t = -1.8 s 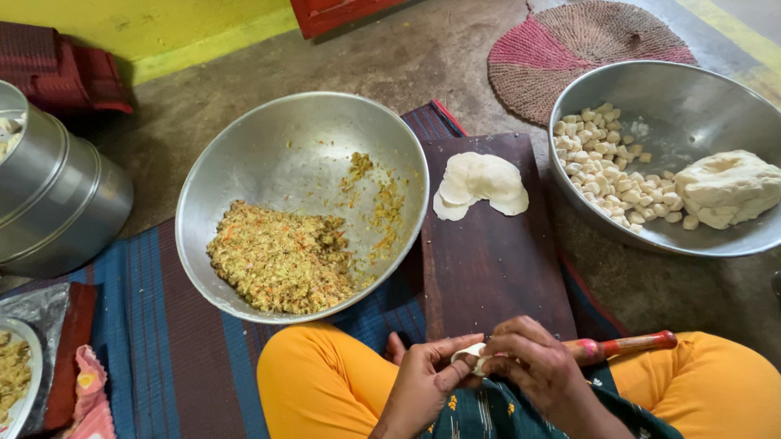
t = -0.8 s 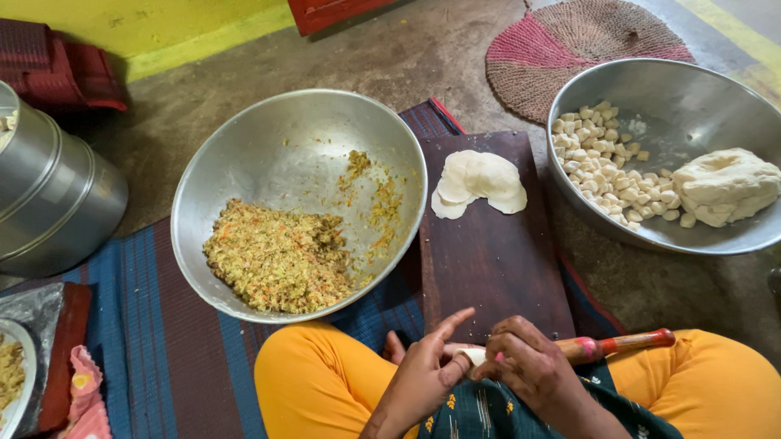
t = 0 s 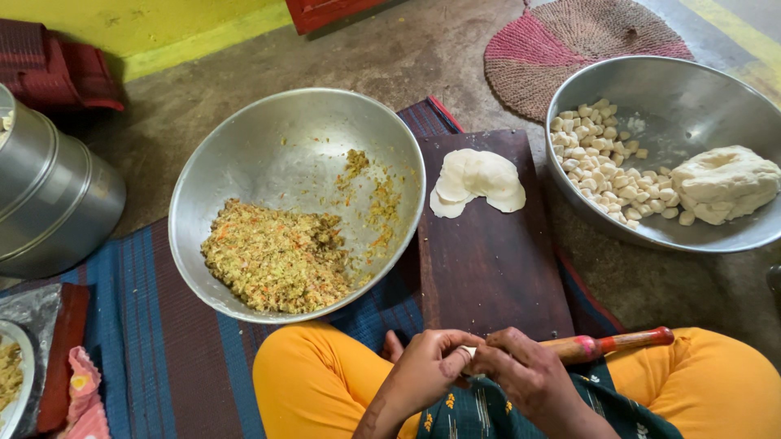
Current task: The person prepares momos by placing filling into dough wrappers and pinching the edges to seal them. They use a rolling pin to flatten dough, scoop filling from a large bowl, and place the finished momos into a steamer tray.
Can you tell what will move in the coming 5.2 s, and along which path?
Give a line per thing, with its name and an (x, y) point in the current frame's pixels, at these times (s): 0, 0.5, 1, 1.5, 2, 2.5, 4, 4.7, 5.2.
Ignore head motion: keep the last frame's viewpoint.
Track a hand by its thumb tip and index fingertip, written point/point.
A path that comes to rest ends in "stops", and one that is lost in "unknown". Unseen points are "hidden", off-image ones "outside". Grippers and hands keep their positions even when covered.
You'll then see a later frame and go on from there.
white pleated momo: (469, 354) (476, 360) (477, 355) (477, 359) (471, 360) (476, 350) (481, 351) (276, 273) hidden
left hand: (470, 353)/(483, 348) (465, 361)/(482, 328) (466, 320)/(498, 338) (459, 327)/(491, 353) (442, 323)/(482, 360) (432, 319)/(486, 341) (487, 360)/(496, 328) (261, 273)/(282, 276) (153, 190)/(148, 188)
right hand: (482, 370)/(479, 356) (481, 372)/(471, 351) (491, 343)/(493, 345) (486, 357)/(488, 349) (485, 369)/(486, 356) (494, 352)/(493, 347) (517, 318)/(503, 315) (504, 349)/(494, 321) (522, 262)/(514, 251)

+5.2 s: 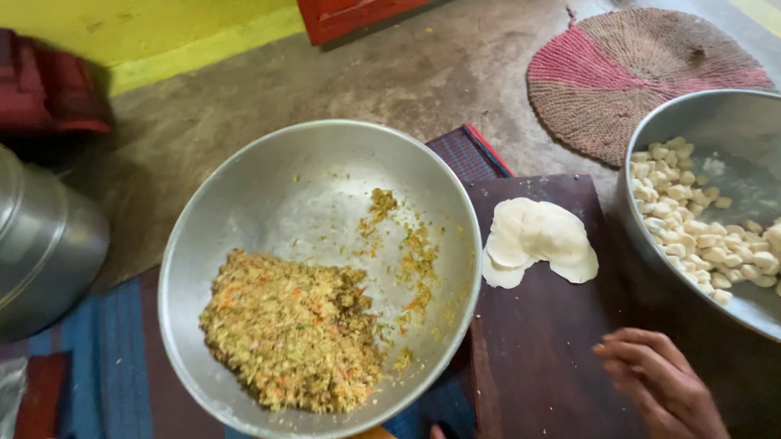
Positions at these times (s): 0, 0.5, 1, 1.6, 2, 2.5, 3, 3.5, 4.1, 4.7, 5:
round white dough wrapper: (575, 263) (559, 269) (561, 271) (300, 315) (292, 312) (306, 311) (338, 309) (354, 310) (355, 308) (350, 310) (378, 320)
lump of yellow vegetable filling: hidden hidden hidden hidden hidden hidden hidden hidden hidden (392, 327) (381, 315)
left hand: (133, 255)/(126, 249) (266, 308)/(221, 262) (353, 313)/(358, 289) (279, 317)/(300, 292) (285, 313)/(299, 295) (300, 311)/(318, 297) (332, 306)/(356, 294) (348, 307)/(361, 302) (339, 309)/(347, 298) (334, 312)/(343, 298) (358, 307)/(375, 302)
right hand: (620, 372)/(607, 355) (572, 257)/(582, 239) (565, 260)/(569, 254) (360, 325)/(356, 314) (376, 392)/(367, 383) (386, 367)/(380, 347) (422, 332)/(424, 330) (426, 345)/(424, 330) (418, 347)/(420, 346) (407, 317)/(386, 323) (386, 328)/(370, 307)

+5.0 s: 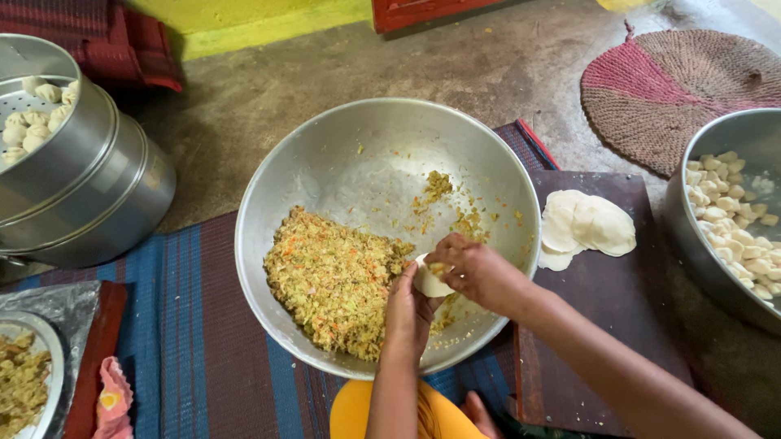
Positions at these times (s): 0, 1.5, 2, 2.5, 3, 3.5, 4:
round white dough wrapper: (430, 278) (427, 270) (429, 266) (420, 267) (466, 304) outside outside
lump of yellow vegetable filling: (437, 270) (428, 267) (430, 265) (424, 266) (497, 337) outside outside
left hand: (412, 264)/(427, 262) (413, 272)/(427, 260) (420, 269)/(425, 255) (415, 263)/(421, 257) (456, 300)/(469, 288) outside/(618, 426) outside
right hand: (442, 280)/(427, 262) (447, 272)/(439, 270) (468, 287)/(480, 277) (460, 304)/(450, 300) (486, 305)/(471, 297) outside outside

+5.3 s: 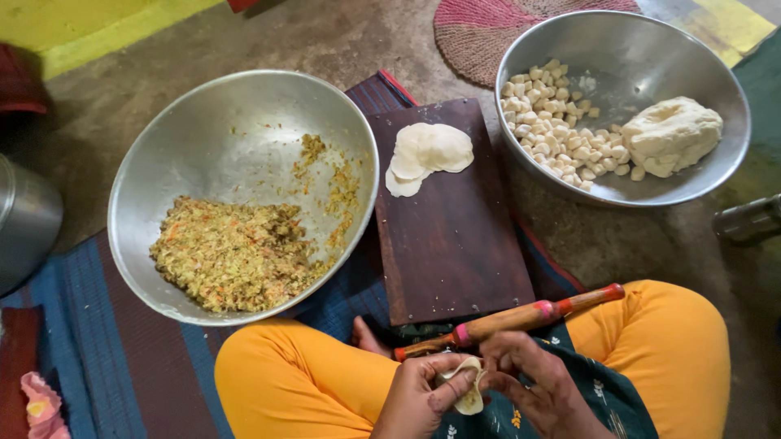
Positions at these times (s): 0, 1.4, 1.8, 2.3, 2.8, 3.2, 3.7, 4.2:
round white dough wrapper: (466, 383) (464, 375) (465, 378) (476, 380) (464, 379) (468, 375) (472, 374) (464, 366)
left hand: (473, 373)/(484, 371) (464, 369)/(471, 346) (469, 375)/(477, 355) (468, 378)/(479, 358) (467, 374)/(479, 359) (463, 364)/(473, 346) (470, 373)/(480, 359) (463, 357)/(475, 346)

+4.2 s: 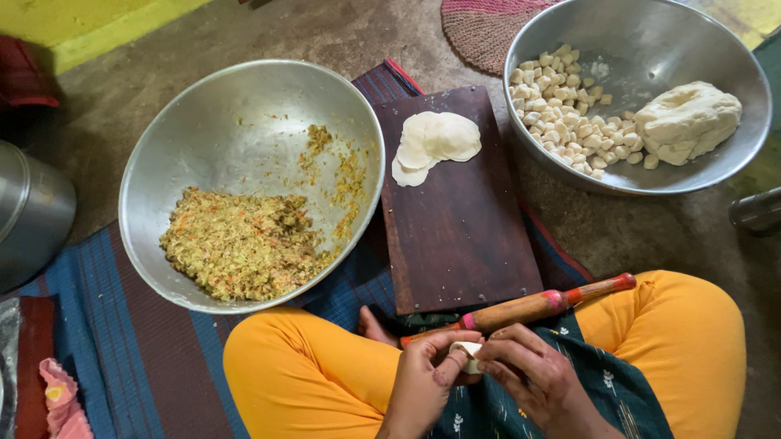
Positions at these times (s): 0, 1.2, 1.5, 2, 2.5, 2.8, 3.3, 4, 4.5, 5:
round white dough wrapper: (469, 356) (470, 351) (470, 364) (474, 366) (472, 365) (472, 356) (472, 368) (463, 347) (403, 336) (103, 268)
left hand: (468, 348)/(481, 337) (447, 342)/(482, 340) (427, 328)/(486, 348) (427, 325)/(488, 352) (433, 325)/(485, 357) (427, 324)/(485, 343) (441, 325)/(488, 357) (462, 338)/(475, 332) (408, 334)/(416, 324) (99, 266)/(120, 262)
right hand: (488, 368)/(484, 357) (490, 366)/(482, 341) (494, 360)/(488, 350) (491, 362)/(493, 353) (486, 366)/(489, 359) (491, 357)/(494, 346) (489, 365)/(483, 355) (503, 354)/(490, 325) (503, 351)/(492, 325) (472, 316)/(466, 303)

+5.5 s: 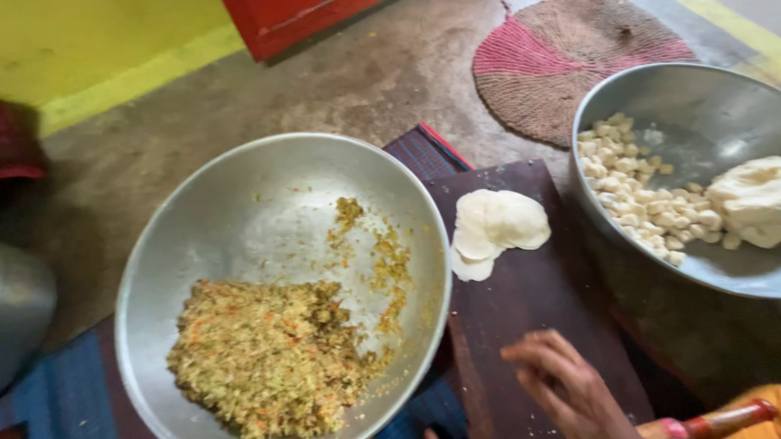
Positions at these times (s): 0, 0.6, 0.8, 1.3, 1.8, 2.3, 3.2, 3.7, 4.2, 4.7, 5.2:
round white dough wrapper: (519, 222) (520, 227) (521, 226) (514, 224) (510, 248) (290, 391) (319, 358) (342, 335) (333, 342) (331, 344) (370, 334)
left hand: (121, 337)/(97, 331) (361, 366)/(331, 327) (374, 361)/(355, 328) (358, 357)/(353, 333) (358, 357)/(367, 341) (239, 403)/(255, 371) (285, 368)/(303, 345) (322, 341)/(329, 331) (317, 349)/(331, 336) (311, 355)/(317, 338) (342, 340)/(347, 328)
right hand: (526, 373)/(510, 354) (532, 220)/(530, 202) (523, 218)/(525, 207) (522, 221)/(527, 211) (519, 230)/(515, 226) (361, 322)/(339, 308) (389, 357)/(383, 350) (400, 375)/(398, 371) (401, 375)/(392, 377) (390, 394)/(377, 403) (378, 344)/(360, 319)

